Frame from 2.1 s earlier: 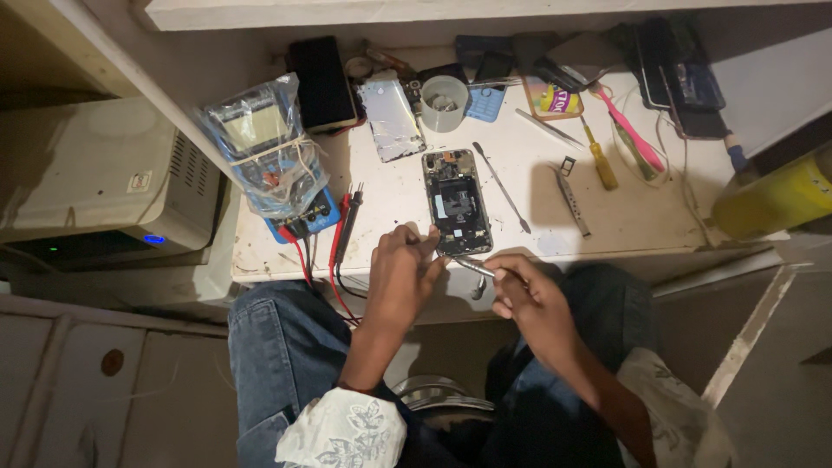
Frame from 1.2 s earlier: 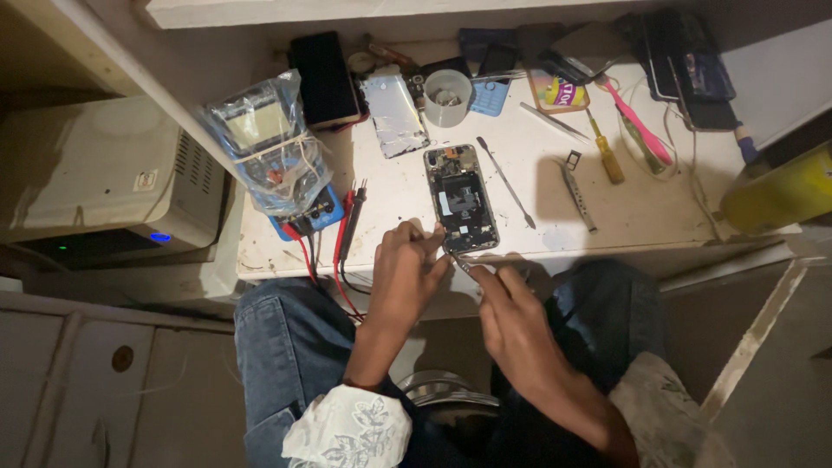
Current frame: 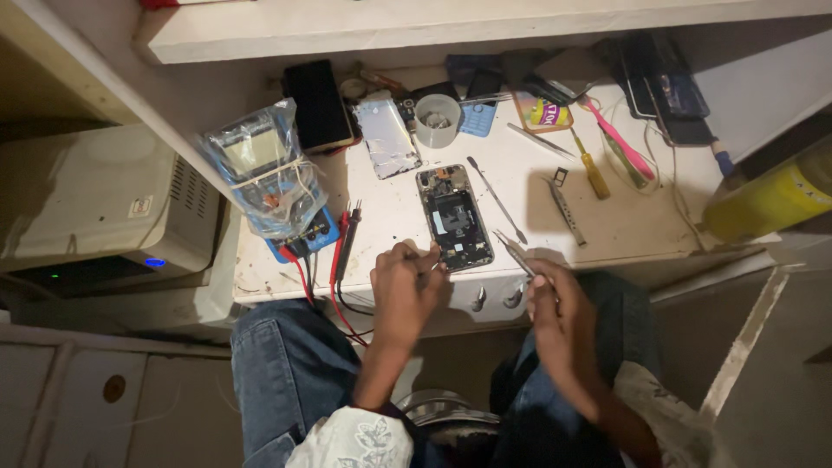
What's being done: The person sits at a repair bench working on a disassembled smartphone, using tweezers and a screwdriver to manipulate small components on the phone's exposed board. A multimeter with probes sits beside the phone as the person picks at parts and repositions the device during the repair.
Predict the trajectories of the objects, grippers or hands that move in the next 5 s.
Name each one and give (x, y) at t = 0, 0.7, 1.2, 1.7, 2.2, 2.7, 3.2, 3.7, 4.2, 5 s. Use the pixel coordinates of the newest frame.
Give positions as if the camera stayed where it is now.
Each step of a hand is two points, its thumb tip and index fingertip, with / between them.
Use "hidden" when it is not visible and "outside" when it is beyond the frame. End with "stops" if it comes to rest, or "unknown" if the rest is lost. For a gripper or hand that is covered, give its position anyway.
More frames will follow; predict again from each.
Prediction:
metal tweezers: (517, 257) (519, 263) (519, 261) (527, 258) (534, 261) (531, 264) (530, 265) (520, 258) (506, 249) (482, 237)
left hand: (442, 267)/(438, 248) (447, 264)/(444, 250) (454, 267)/(437, 253) (447, 266)/(440, 257) (444, 263)/(436, 285) (456, 271)/(438, 268) (464, 282)/(455, 273) (485, 333)/(468, 264) (493, 328)/(480, 317) (483, 327)/(468, 277)
right hand: (535, 281)/(527, 265) (532, 281)/(524, 265) (533, 279)/(524, 264) (543, 276)/(534, 260) (550, 277)/(539, 262) (546, 278)/(538, 263) (536, 277)/(531, 258) (521, 267)/(517, 252) (504, 244)/(521, 246) (487, 243)/(497, 236)

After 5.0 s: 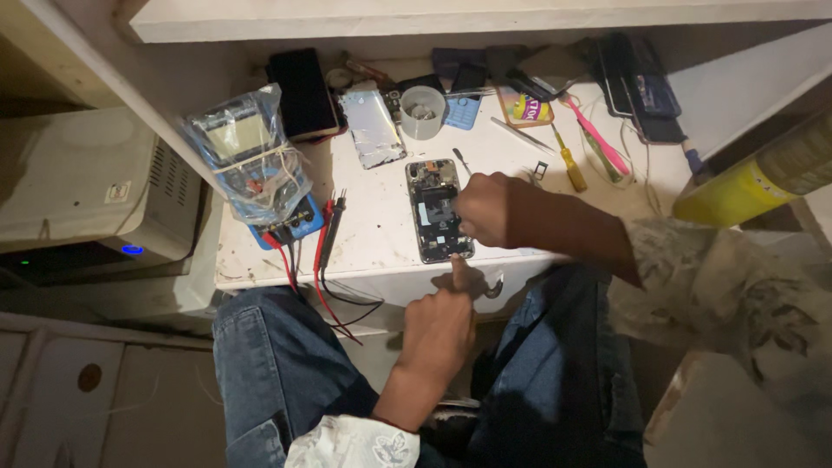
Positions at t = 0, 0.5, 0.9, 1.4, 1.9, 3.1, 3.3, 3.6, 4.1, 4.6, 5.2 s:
metal tweezers: (463, 224) (464, 222) (476, 224) (474, 223) (476, 219) (482, 205) (481, 197) (480, 187) (495, 183) (518, 206) (514, 224)
left hand: (463, 309)/(449, 262) (466, 314)/(457, 322) (467, 316)/(457, 323) (464, 315)/(456, 323) (462, 315)/(454, 285) (470, 298)/(457, 251) (469, 295)/(458, 251) (466, 292)/(457, 239) (466, 280)/(458, 231) (467, 282)/(461, 240) (461, 288)/(460, 245)
right hand: (468, 229)/(476, 223) (465, 218)/(463, 219) (475, 230)/(455, 216) (466, 231)/(465, 212) (467, 221)/(454, 213) (483, 206)/(478, 207) (480, 206)/(466, 192) (476, 181)/(476, 178) (498, 185)/(506, 181) (532, 212)/(526, 211) (515, 232)/(513, 214)

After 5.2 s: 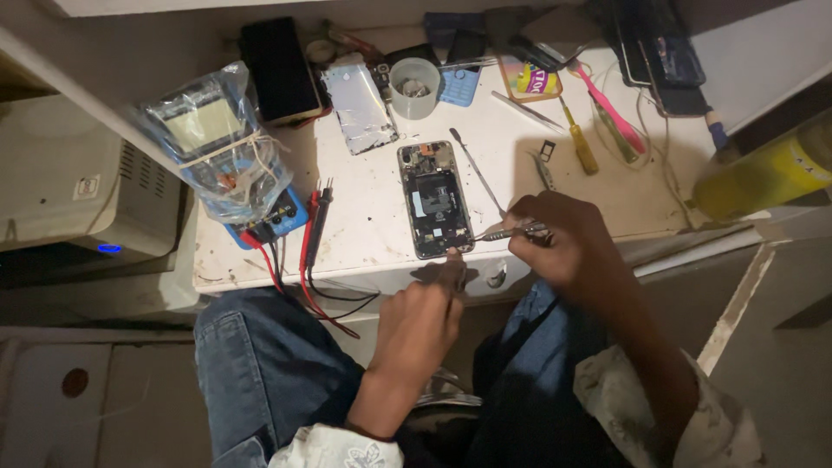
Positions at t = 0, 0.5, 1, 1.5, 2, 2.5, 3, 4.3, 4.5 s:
metal tweezers: (512, 233) (509, 231) (507, 230) (507, 229) (508, 224) (511, 182) (509, 169) (514, 254) (508, 251)
left hand: (454, 300)/(453, 251) (453, 299)/(452, 250) (452, 299)/(450, 248) (454, 301)/(453, 251) (451, 301)/(452, 250) (452, 299)/(449, 250) (452, 297)/(449, 250) (437, 266)/(420, 236) (429, 264)/(410, 229)
right hand: (514, 242)/(512, 220) (509, 237)/(507, 221) (508, 237)/(506, 221) (510, 234)/(506, 219) (516, 232)/(510, 212) (523, 184)/(520, 175) (515, 176)/(513, 163) (522, 264)/(521, 252) (514, 257)/(511, 244)

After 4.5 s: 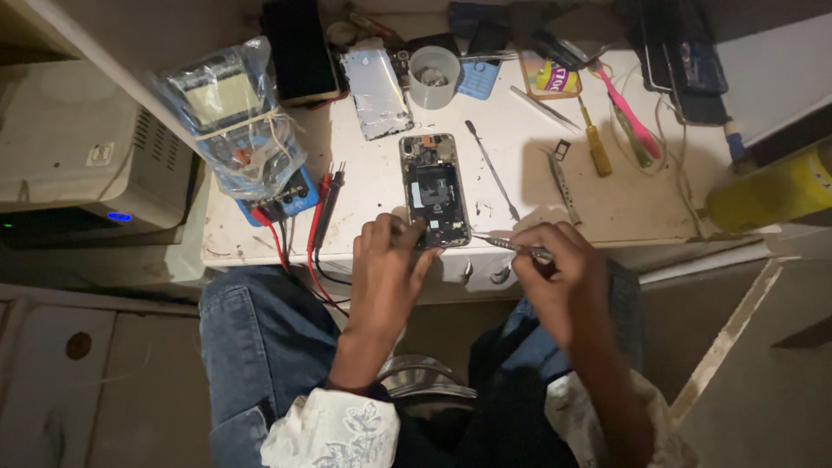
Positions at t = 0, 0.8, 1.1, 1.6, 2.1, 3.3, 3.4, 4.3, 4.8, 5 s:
metal tweezers: (515, 247) (509, 222) (512, 223) (510, 219) (508, 219) (477, 267) (480, 267) (486, 277) (480, 281) (478, 281)
left hand: (436, 254)/(420, 219) (427, 255)/(414, 228) (430, 257)/(416, 232) (431, 256)/(417, 231) (431, 254)/(416, 229) (439, 248)/(409, 226) (440, 241)/(408, 223) (437, 245)/(409, 227) stops
right hand: (520, 253)/(518, 240) (520, 226)/(510, 216) (530, 229)/(515, 225) (529, 224)/(513, 222) (523, 222)/(511, 218) (481, 309)/(479, 267) (485, 307)/(482, 274) (496, 298)/(491, 276) (490, 306)/(476, 271) (487, 311)/(476, 275)

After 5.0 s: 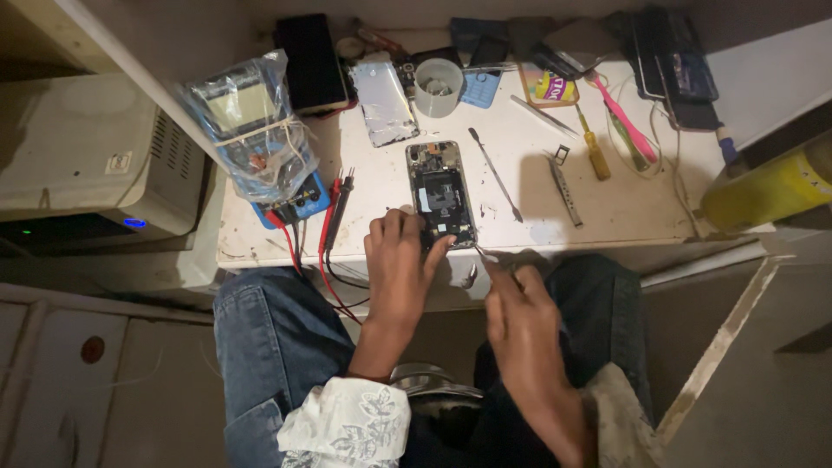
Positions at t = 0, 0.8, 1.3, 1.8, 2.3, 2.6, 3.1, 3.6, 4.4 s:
metal tweezers: (490, 268) (483, 263) (485, 227) (476, 212) (470, 217) (466, 219) (467, 227) (466, 224) (464, 221)
left hand: (450, 242)/(422, 227) (447, 238)/(412, 212) stops
right hand: (499, 296)/(488, 262) (493, 294)/(481, 258) (494, 233)/(492, 231) (486, 219)/(477, 223) (478, 227)/(481, 217) (471, 219)/(476, 209) (485, 235)/(487, 229) (476, 229)/(479, 223) (471, 220)/(475, 210)

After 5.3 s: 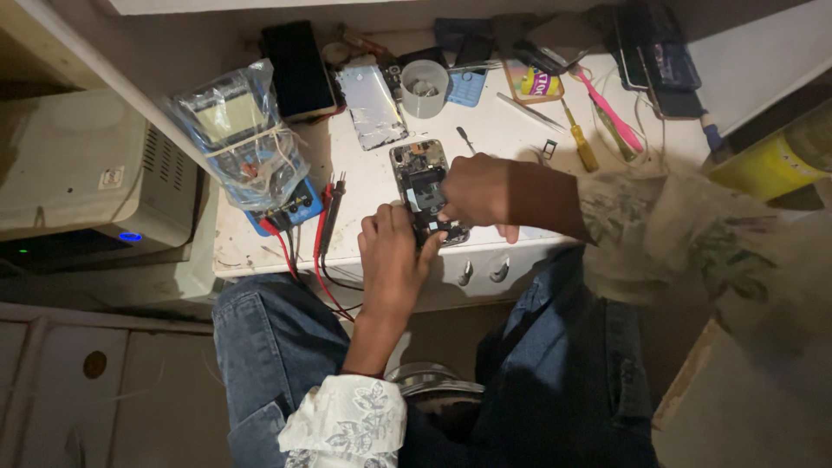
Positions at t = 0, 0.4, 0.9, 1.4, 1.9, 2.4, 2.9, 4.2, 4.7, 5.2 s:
metal tweezers: (458, 214) hidden hidden hidden hidden (477, 228) hidden hidden hidden hidden
left hand: (441, 238)/(407, 218) (440, 240)/(408, 222) (157, 246)/(142, 239) (315, 436)/(315, 428) (375, 343)/(368, 354) (442, 259)/(427, 221) stops
right hand: (450, 219)/(465, 209) (445, 222)/(443, 200) (458, 220)/(414, 188) (455, 220)/(439, 211) (461, 222)/(460, 220) (467, 225)/(501, 223) (466, 234)/(485, 222) (457, 220)/(474, 219) (446, 219)/(475, 217) (454, 226)/(460, 210)

